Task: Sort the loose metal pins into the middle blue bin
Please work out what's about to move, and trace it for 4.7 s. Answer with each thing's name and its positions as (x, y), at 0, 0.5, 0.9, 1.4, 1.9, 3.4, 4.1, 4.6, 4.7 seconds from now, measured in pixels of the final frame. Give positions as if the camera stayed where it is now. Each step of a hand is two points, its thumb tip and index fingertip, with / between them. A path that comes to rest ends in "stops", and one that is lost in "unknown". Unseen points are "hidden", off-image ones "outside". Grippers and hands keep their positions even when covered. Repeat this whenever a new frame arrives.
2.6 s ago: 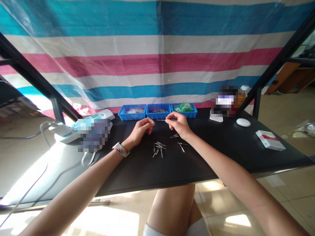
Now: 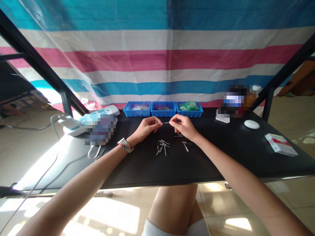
thin metal pin: (180, 135) (180, 135) (180, 135) (180, 135) (180, 135) (180, 135) (181, 134) (178, 126) (179, 123)
right hand: (169, 123)/(171, 124) (168, 123)/(171, 126) (168, 124)/(171, 125) (168, 125)/(170, 124) (168, 123)/(171, 123) (175, 121)/(175, 121) (180, 133)/(176, 133) (181, 128)/(180, 127) (179, 124)/(179, 124)

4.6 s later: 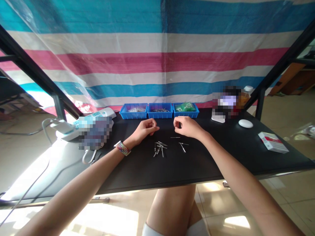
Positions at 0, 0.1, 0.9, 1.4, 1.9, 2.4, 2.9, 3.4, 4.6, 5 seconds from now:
thin metal pin: (175, 128) (175, 125) (163, 126) (164, 126) (164, 126) (163, 126) (163, 125) (164, 126) hidden hidden
right hand: (178, 129)/(177, 129) (176, 126)/(176, 125) (165, 127)/(169, 126) (166, 125)/(169, 125) (166, 125)/(169, 127) (165, 127)/(169, 126) (166, 124)/(169, 124) (166, 125)/(168, 125) (172, 130)/(174, 130) (176, 136)/(176, 136)

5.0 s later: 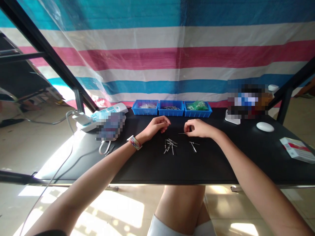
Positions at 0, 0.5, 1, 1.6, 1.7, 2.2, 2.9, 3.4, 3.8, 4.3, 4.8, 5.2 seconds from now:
thin metal pin: (183, 133) (172, 127) (173, 124) stops
right hand: (187, 134)/(187, 134) (176, 129)/(177, 128) (176, 126)/(178, 125) (178, 121)/(180, 123) (178, 121)/(179, 124) (177, 123)/(179, 125) (175, 124)/(178, 124) (177, 121)/(179, 123) stops

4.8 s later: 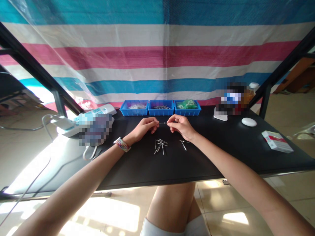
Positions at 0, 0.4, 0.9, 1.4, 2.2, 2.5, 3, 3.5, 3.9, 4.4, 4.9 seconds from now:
thin metal pin: (163, 123) (163, 123) (164, 123) (169, 101) hidden hidden hidden hidden hidden hidden hidden
thin metal pin: hidden (163, 141) (163, 141) (163, 141) (163, 141) (163, 141) (165, 139) (162, 124) (162, 124) (163, 122) (163, 121)
left hand: (161, 122)/(158, 127) (161, 123)/(157, 125) (161, 124)/(157, 126) (160, 123)/(154, 128) (161, 125)/(152, 130) (160, 124)/(152, 130) (160, 124)/(151, 129) (158, 120)/(157, 124) (160, 122)/(157, 127) (160, 123)/(156, 124) (160, 123)/(155, 123)
right hand: (166, 124)/(169, 123) (166, 122)/(169, 122) (167, 123)/(169, 122) (171, 104)/(173, 104) (166, 138)/(163, 138) (165, 137)/(160, 140) (168, 135)/(161, 138) (167, 127)/(165, 125) (165, 126)/(166, 123) (166, 120)/(169, 124) (166, 121)/(168, 124)

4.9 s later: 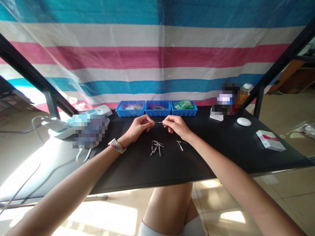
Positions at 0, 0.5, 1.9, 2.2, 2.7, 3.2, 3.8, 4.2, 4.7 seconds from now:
left hand: (156, 124)/(152, 124) (154, 120)/(153, 126) (158, 125)/(153, 123) (153, 118)/(152, 126) (156, 122)/(152, 127) (158, 124)/(154, 125) (158, 126)/(151, 123) (160, 137)/(159, 137) (158, 142)/(161, 141)
right hand: (162, 122)/(164, 125) (161, 123)/(164, 123) (161, 122)/(163, 126) (160, 123)/(162, 124) (160, 124)/(162, 124) (161, 123)/(163, 122) (164, 122)/(166, 122) (169, 105)/(167, 106) (171, 114)/(171, 117)

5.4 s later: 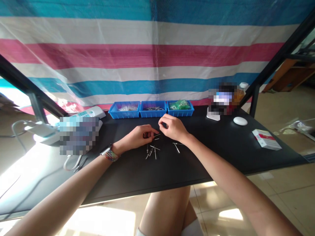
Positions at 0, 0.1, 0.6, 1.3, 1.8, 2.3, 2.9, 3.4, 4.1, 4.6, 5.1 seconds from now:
thin metal pin: (156, 135) (156, 133) (154, 126) (152, 123) (153, 123) (154, 122) (154, 124) (153, 124) (154, 123) (154, 125) (162, 110)
thin metal pin: (156, 139) (156, 137) (151, 133) (151, 136) (151, 136) (151, 136) (151, 136) (151, 136) (151, 136) (151, 136) hidden
left hand: (154, 138)/(159, 136) (154, 137)/(158, 134) (155, 130)/(151, 129) (150, 121)/(148, 129) (150, 123)/(146, 128) (151, 124)/(146, 127) (151, 125)/(147, 126) (149, 121)/(148, 129) (152, 126)/(148, 127) (153, 128)/(148, 128) (155, 138)/(153, 137)
right hand: (161, 125)/(160, 127) (161, 125)/(160, 127) (156, 124)/(158, 129) (156, 124)/(159, 126) (157, 124)/(158, 125) (157, 121)/(159, 126) (157, 123)/(159, 125) (156, 124)/(158, 124) (157, 123)/(159, 123) (157, 125)/(160, 124) (166, 112)/(169, 113)

